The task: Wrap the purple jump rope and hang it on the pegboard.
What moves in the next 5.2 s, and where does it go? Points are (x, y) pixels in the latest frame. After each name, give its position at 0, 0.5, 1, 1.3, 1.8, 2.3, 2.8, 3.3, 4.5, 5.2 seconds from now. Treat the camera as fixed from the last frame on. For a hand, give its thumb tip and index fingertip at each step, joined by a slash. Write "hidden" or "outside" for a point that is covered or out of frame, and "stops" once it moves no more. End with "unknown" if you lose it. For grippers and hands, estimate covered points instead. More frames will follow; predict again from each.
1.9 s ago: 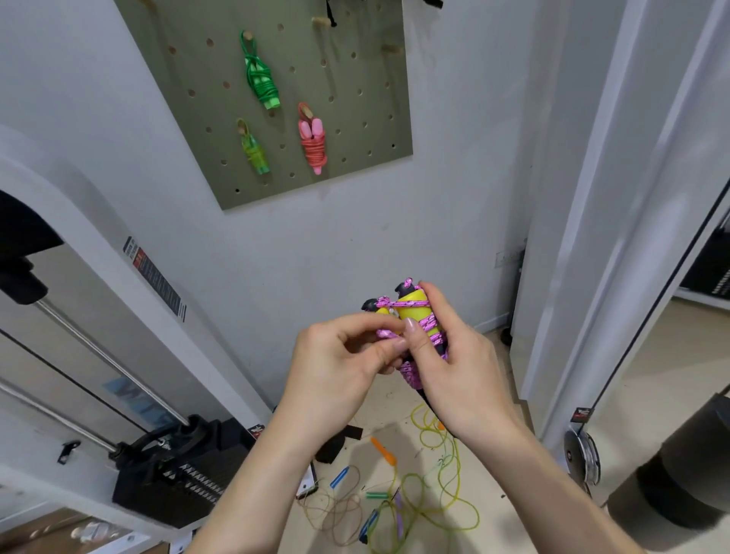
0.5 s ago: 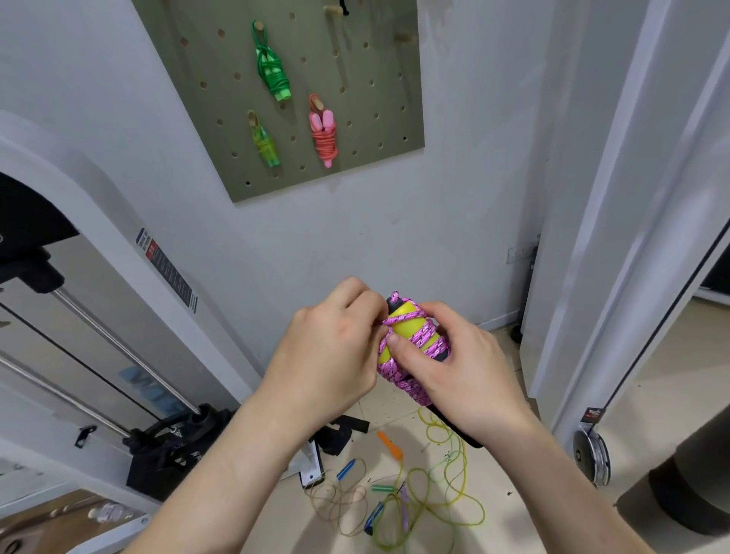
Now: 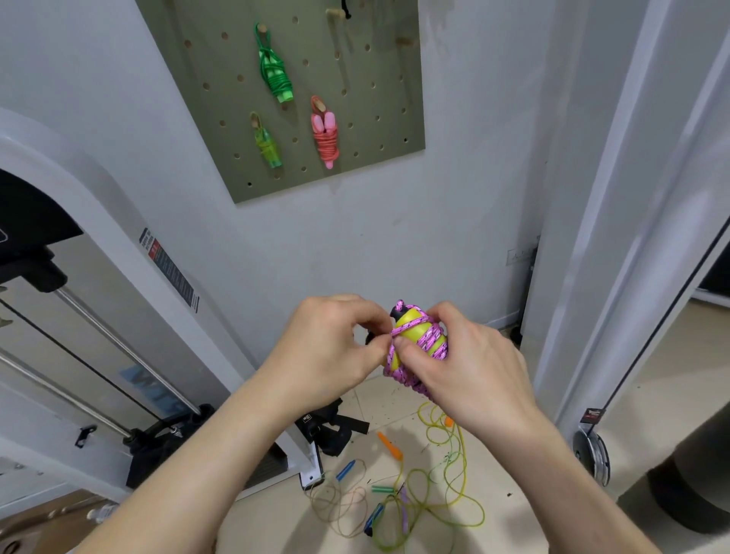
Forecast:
purple jump rope with yellow and black handles: (416, 350) (417, 357) (402, 396) (401, 404) (331, 429) (354, 391) (382, 388) (351, 362) (402, 299) (291, 219)
left hand: (388, 336)/(394, 335) (388, 338)/(391, 335) (342, 335)/(337, 331) (365, 361)/(354, 361) (347, 286)/(351, 306) (350, 350)/(339, 351) (361, 334)/(353, 344) (336, 294)/(335, 306) (383, 221)/(380, 228) (285, 177)/(284, 170)
right hand: (397, 334)/(424, 326) (399, 339)/(422, 329) (377, 358)/(380, 331) (374, 346)/(366, 316) (316, 424)/(320, 362) (344, 372)/(334, 317) (387, 328)/(374, 307) (318, 391)/(346, 314) (369, 249)/(366, 262) (288, 180)/(291, 194)

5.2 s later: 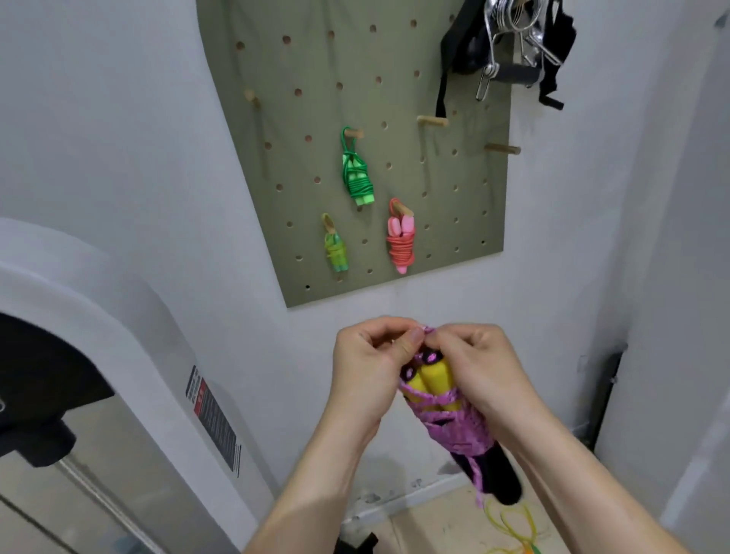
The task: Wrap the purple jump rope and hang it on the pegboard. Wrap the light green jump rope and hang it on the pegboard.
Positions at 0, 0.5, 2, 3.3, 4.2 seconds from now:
purple jump rope with yellow and black handles: (451, 420) (425, 314) (506, 191) (494, 185) (494, 185)
left hand: (420, 335)/(427, 331) (394, 233)/(401, 242) (501, 141)/(506, 140) (456, 249)/(469, 244) outside
right hand: (422, 338)/(433, 365) (401, 245)/(402, 261) (514, 148)/(504, 150) (508, 222)/(500, 214) outside

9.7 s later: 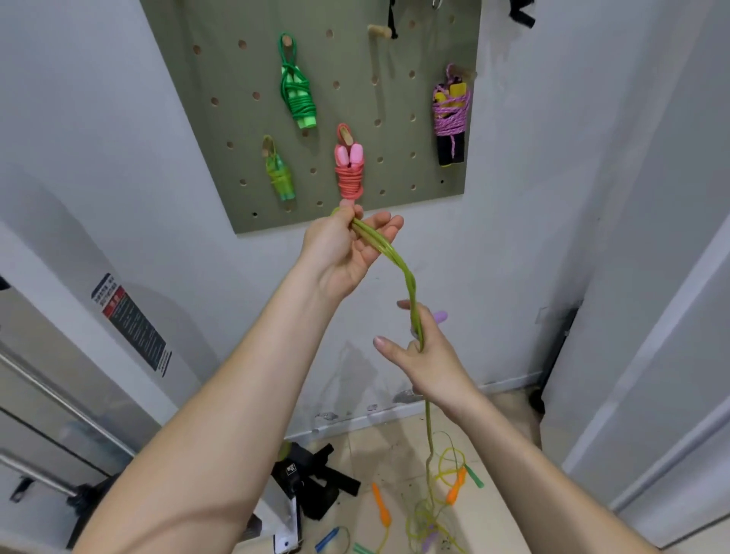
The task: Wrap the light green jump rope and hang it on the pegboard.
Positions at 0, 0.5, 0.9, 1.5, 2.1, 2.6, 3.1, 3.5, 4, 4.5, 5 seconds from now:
light green jump rope with lilac handles: (411, 286) (428, 298) (417, 319) (430, 361) (392, 352) (459, 375) (458, 371) (415, 340) (348, 425) (325, 406) (328, 384)
left hand: (350, 202)/(365, 210) (444, 360)/(419, 317) (380, 280)/(381, 304) (429, 286)/(434, 299) (381, 308)/(391, 325) (480, 369)/(481, 354) (448, 273)/(447, 282) (380, 255)/(398, 282) (365, 357)/(366, 378) (341, 345)/(348, 359) (297, 285)/(340, 303)
right hand: (377, 334)/(395, 309) (416, 227)/(385, 242) (421, 252)/(410, 276) (474, 279)/(449, 307) (476, 260)/(477, 276) (490, 245)/(472, 241) (470, 378)/(447, 384) (432, 378)/(420, 381) (338, 394)/(345, 355) (297, 422)/(301, 415) (318, 408)/(290, 406)

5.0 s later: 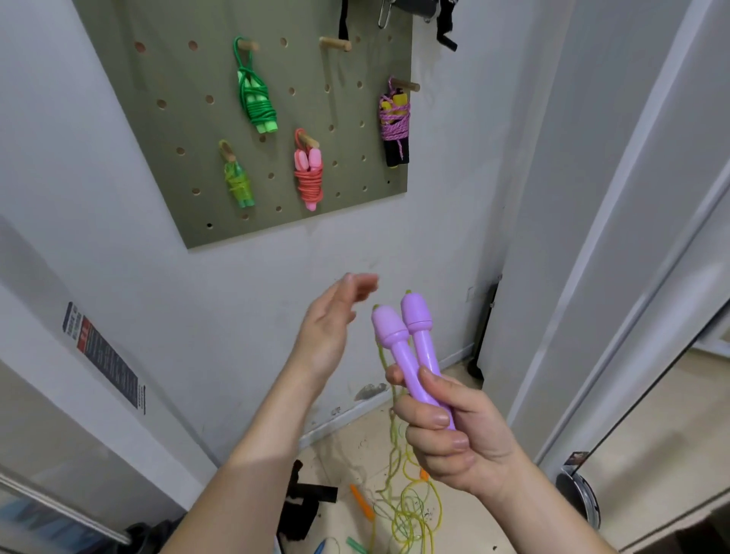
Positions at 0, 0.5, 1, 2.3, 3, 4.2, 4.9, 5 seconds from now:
light green jump rope with lilac handles: (411, 348) (452, 315) (420, 360) (416, 311) (389, 405) (396, 298) (396, 372) (393, 364)
left hand: (347, 272)/(381, 285) (414, 347)/(420, 339) (376, 365)/(403, 362) (397, 367)/(396, 355) (389, 369)/(397, 361) (395, 367)/(387, 352) (392, 330)/(392, 332) (395, 327)/(401, 330)
right hand: (405, 372)/(380, 376) (440, 336)/(447, 341) (463, 368)/(446, 359) (423, 347)/(440, 344) (407, 425)/(431, 396) (424, 271)/(442, 295) (387, 288)/(423, 325) (395, 271)/(421, 321)

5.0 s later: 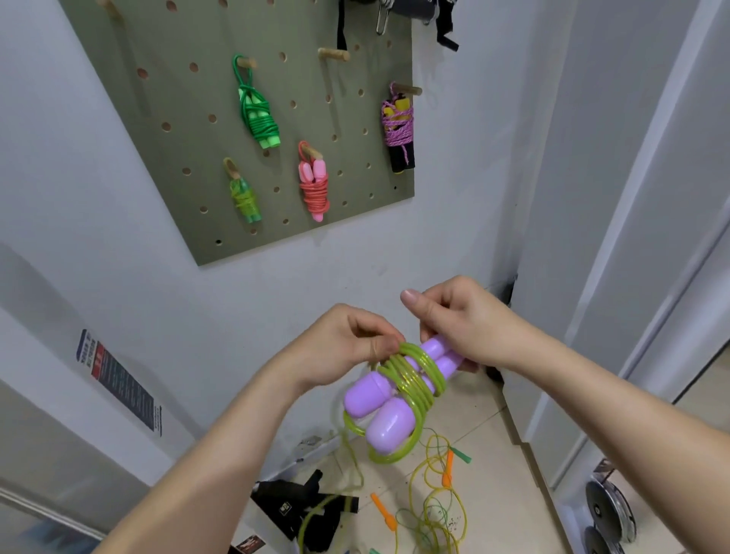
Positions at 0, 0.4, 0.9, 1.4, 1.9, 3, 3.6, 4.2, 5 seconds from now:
light green jump rope with lilac handles: (404, 386) (390, 328) (403, 288) (409, 336) (412, 291) (378, 398) (368, 337) (370, 365) (363, 409)
left hand: (405, 345)/(410, 350) (405, 321)/(399, 327) (414, 354)/(407, 324) (408, 352)/(387, 353) (406, 410)/(410, 398) (413, 351)/(402, 348) (408, 375)/(414, 363) (374, 344)/(368, 350) (378, 355)/(379, 358)
right hand: (402, 289)/(431, 339) (425, 255)/(430, 304) (453, 243)/(445, 281) (391, 278)/(414, 308) (459, 251)/(449, 285) (399, 285)/(412, 343) (412, 268)/(418, 303) (385, 337)/(386, 345) (391, 356)/(381, 369)

